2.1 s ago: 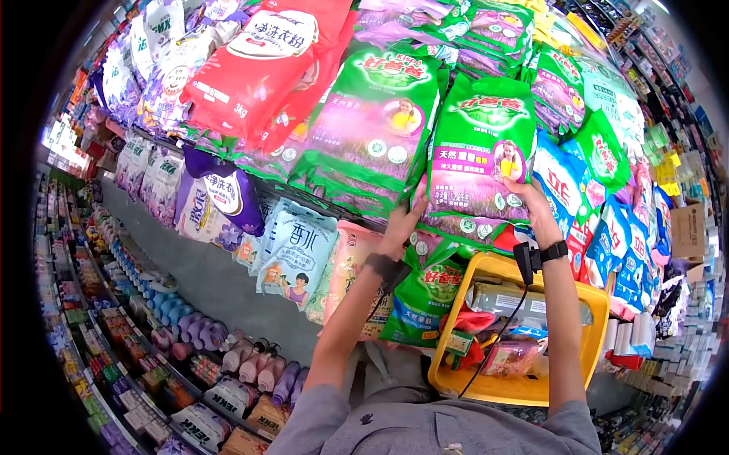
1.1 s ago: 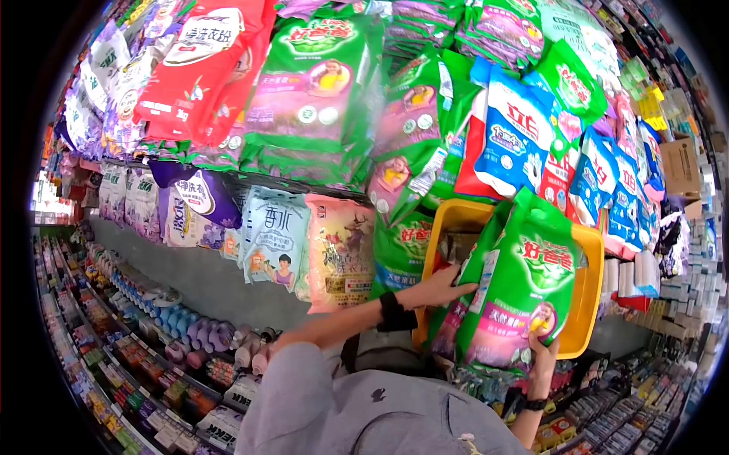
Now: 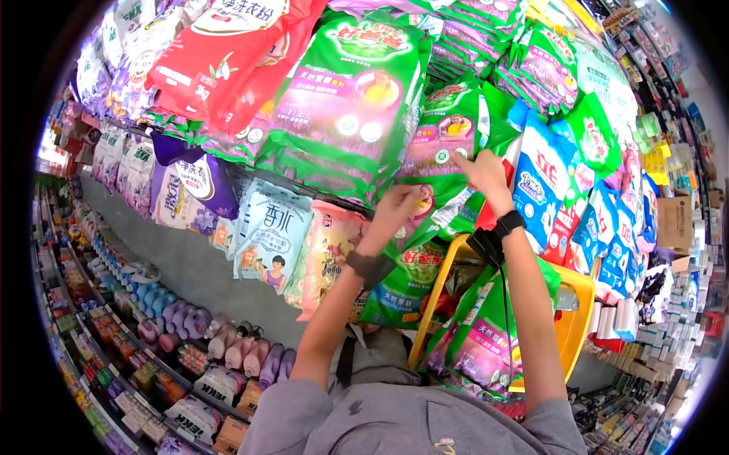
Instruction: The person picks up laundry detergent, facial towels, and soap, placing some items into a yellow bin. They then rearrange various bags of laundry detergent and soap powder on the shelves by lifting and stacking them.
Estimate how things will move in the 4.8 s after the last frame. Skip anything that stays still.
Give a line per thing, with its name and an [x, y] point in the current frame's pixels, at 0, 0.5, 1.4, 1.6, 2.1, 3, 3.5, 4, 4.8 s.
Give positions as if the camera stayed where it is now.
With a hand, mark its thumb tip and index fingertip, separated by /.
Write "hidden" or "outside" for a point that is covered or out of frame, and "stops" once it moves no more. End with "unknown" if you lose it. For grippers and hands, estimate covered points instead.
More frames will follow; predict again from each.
green and pink detergent bag: [445, 132] [452, 138] [450, 153] [445, 143] [440, 155] [529, 333] [518, 333] stops
green and pink detergent bag: [435, 205] [435, 205] [435, 205] [435, 205] [435, 205] [435, 205] [435, 205] [442, 181] [455, 199]
left hand: [419, 198]/[407, 182] [417, 168]/[424, 172] [403, 176]/[436, 185] [425, 169]/[437, 182] [409, 222]/[427, 225] [516, 325]/[516, 310] [397, 207]/[390, 215] [390, 220]/[398, 226] [404, 270]/[414, 248]
right hand: [454, 156]/[474, 173] [484, 167]/[478, 188] [482, 178]/[476, 198] [474, 181]/[463, 199] [450, 191]/[458, 207] [528, 414]/[511, 426] [532, 418]/[535, 414] [482, 251]/[477, 245] [461, 226]/[460, 236]

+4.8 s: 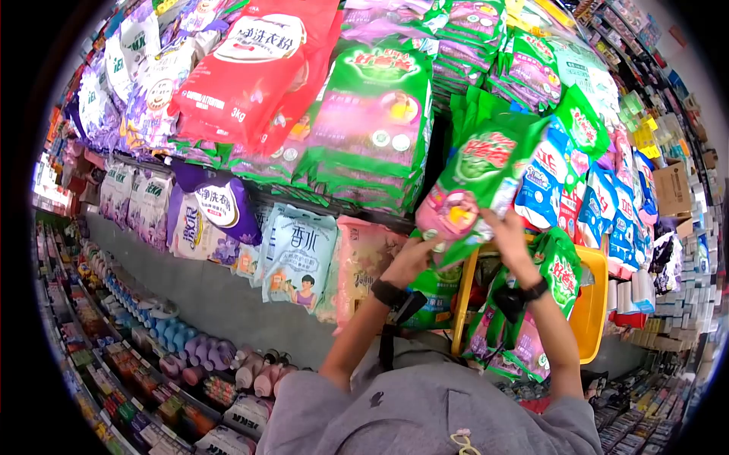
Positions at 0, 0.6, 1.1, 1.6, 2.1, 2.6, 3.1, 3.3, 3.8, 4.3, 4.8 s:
green and pink detergent bag: [547, 301] [547, 301] [547, 301] [547, 301] [547, 301] [547, 301] [547, 301] [547, 301] [555, 306] [519, 259] [365, 88]
green and pink detergent bag: [478, 188] [538, 307] [567, 331] [559, 321] [378, 138] [367, 100] [361, 108] [361, 108] [361, 108] [361, 108] hidden
left hand: [441, 259]/[447, 239] [490, 281]/[504, 283] [555, 330]/[558, 296] [544, 307]/[539, 289] [309, 133]/[320, 122] [327, 98]/[326, 79] [429, 245]/[447, 231] [508, 303]/[510, 297] [554, 300]/[551, 290] [489, 273]/[485, 217] [334, 97]/[321, 65]
right hand: [485, 211]/[485, 221] [563, 336]/[565, 333] [580, 367]/[581, 353] [575, 350]/[584, 331] [455, 163]/[470, 131] [420, 113]/[423, 97] [543, 322]/[552, 309] [569, 349]/[570, 344] [569, 317]/[564, 316] [533, 334]/[558, 289] [406, 117]/[423, 98]

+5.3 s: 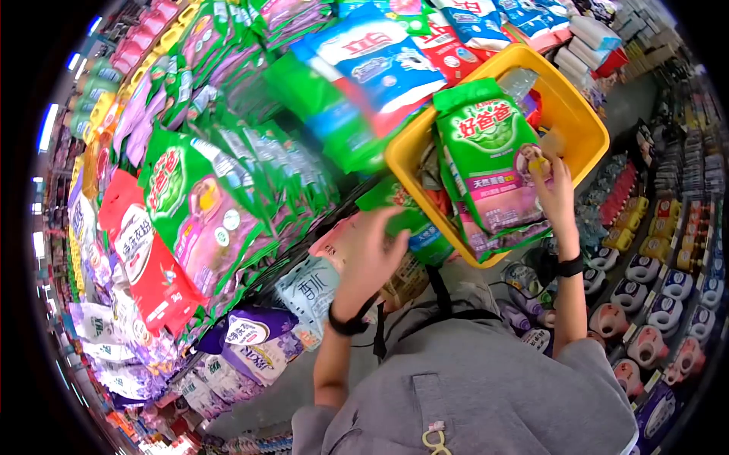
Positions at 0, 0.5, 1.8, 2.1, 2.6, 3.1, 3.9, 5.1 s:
green and pink detergent bag: [493, 156] [495, 157] [167, 212] [176, 213] [176, 213] [176, 213] [176, 213] hidden
green and pink detergent bag: [469, 216] [469, 216] [469, 216] [469, 216] [490, 176] [489, 198] [141, 194] hidden
left hand: [404, 231]/[400, 208] [476, 174]/[453, 177] [176, 278]/[156, 263] [360, 263]/[362, 254] [478, 185]/[448, 166] [444, 211]/[446, 183] [130, 248]/[121, 230] [377, 454]/[376, 450]
right hand: [536, 167]/[544, 155] [525, 147]/[517, 151] [266, 199]/[253, 181] [528, 165]/[537, 148] [515, 173]/[512, 166] [505, 147]/[506, 148] [172, 149]/[166, 120] outside

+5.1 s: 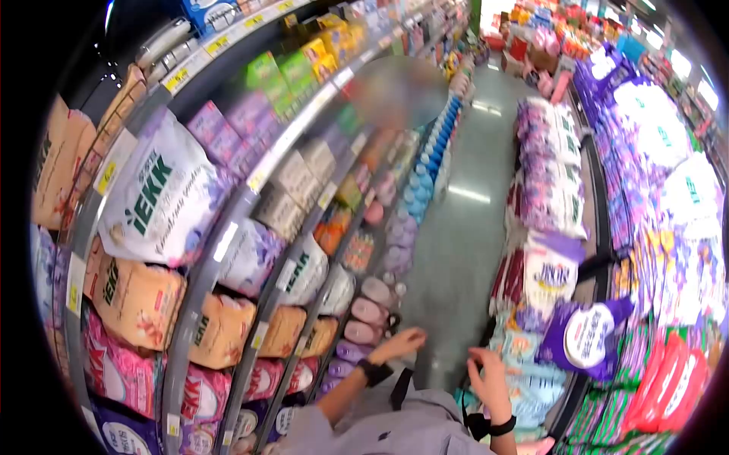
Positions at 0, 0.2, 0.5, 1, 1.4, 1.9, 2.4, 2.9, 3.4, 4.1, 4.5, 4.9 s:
small green facial towel pack: [262, 71] [262, 71] [262, 71] [262, 71] [262, 71] [262, 71] [262, 71] [256, 70] [353, 81] [395, 91] stops
left hand: [424, 342]/[425, 340] [394, 320]/[395, 319] [434, 227]/[432, 228] [416, 172]/[409, 177] [412, 64]/[412, 66] [343, 66]/[335, 65] [307, 100]/[302, 98] [326, 123]/[322, 121] [366, 83]/[333, 71] [398, 93]/[381, 82] [405, 90]/[384, 88] [405, 91]/[390, 88]
right hand: [475, 361]/[476, 352] [474, 327]/[474, 319] [500, 243]/[498, 240] [485, 117]/[482, 115] [475, 79]/[472, 82] [419, 44]/[416, 47] [322, 40]/[313, 34] [264, 69]/[249, 60] [364, 75]/[339, 71] [408, 86]/[401, 78] [400, 88]/[393, 82] [401, 82]/[390, 76]

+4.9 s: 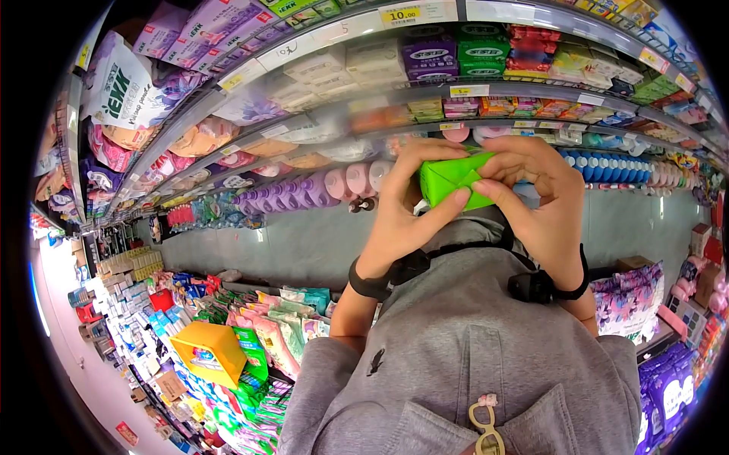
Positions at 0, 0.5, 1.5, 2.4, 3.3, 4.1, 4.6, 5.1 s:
small green facial towel pack: [456, 182] [459, 181] [449, 187] [410, 94] outside outside hidden hidden
left hand: [466, 197]/[460, 156] [465, 181]/[470, 158] [438, 193]/[437, 114] [338, 77]/[316, 30] [266, 116]/[291, 102] [444, 164]/[442, 165] [521, 199]/[516, 197] [636, 354]/[635, 353]
right hand: [484, 180]/[489, 145] [490, 178]/[502, 151] [461, 179]/[452, 159] [358, 49]/outside outside [571, 230]/[568, 224] [580, 365]/[579, 359] [562, 430]/[562, 427]

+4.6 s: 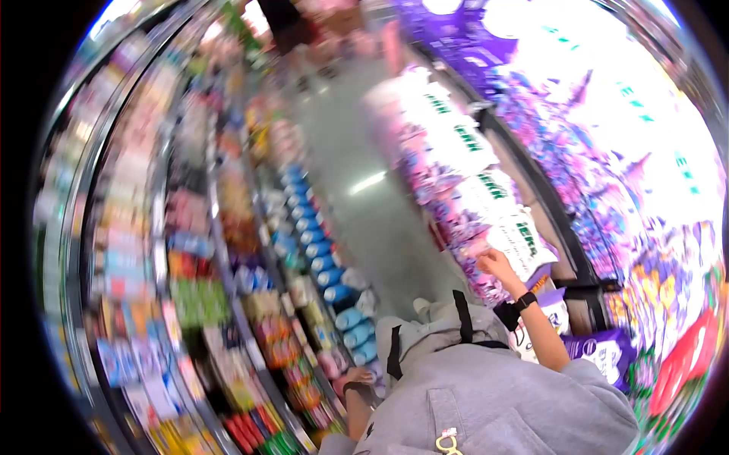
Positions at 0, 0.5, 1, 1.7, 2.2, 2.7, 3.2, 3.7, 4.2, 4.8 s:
white floral iEKK soap powder bag: [638, 114] [638, 114] [638, 114] [630, 114] [600, 140] [602, 139] [632, 200] [690, 183] [680, 185] [676, 159]
left hand: [364, 369]/[365, 372] [436, 149]/[437, 151] [560, 71]/[561, 75] [612, 72]/[613, 69] [569, 86]/[572, 82] [569, 88]/[576, 86] [596, 130]/[599, 132] [674, 135]/[671, 128] [641, 199]/[640, 176] [614, 152]/[611, 145]
right hand: [482, 258]/[477, 257] [571, 195]/[567, 194] [632, 154]/[637, 165] [653, 132]/[655, 137] [619, 189]/[623, 187] [608, 197]/[613, 193] [604, 271]/[609, 270] [697, 239]/[695, 241] [687, 225]/[688, 235] [640, 190]/[661, 186]

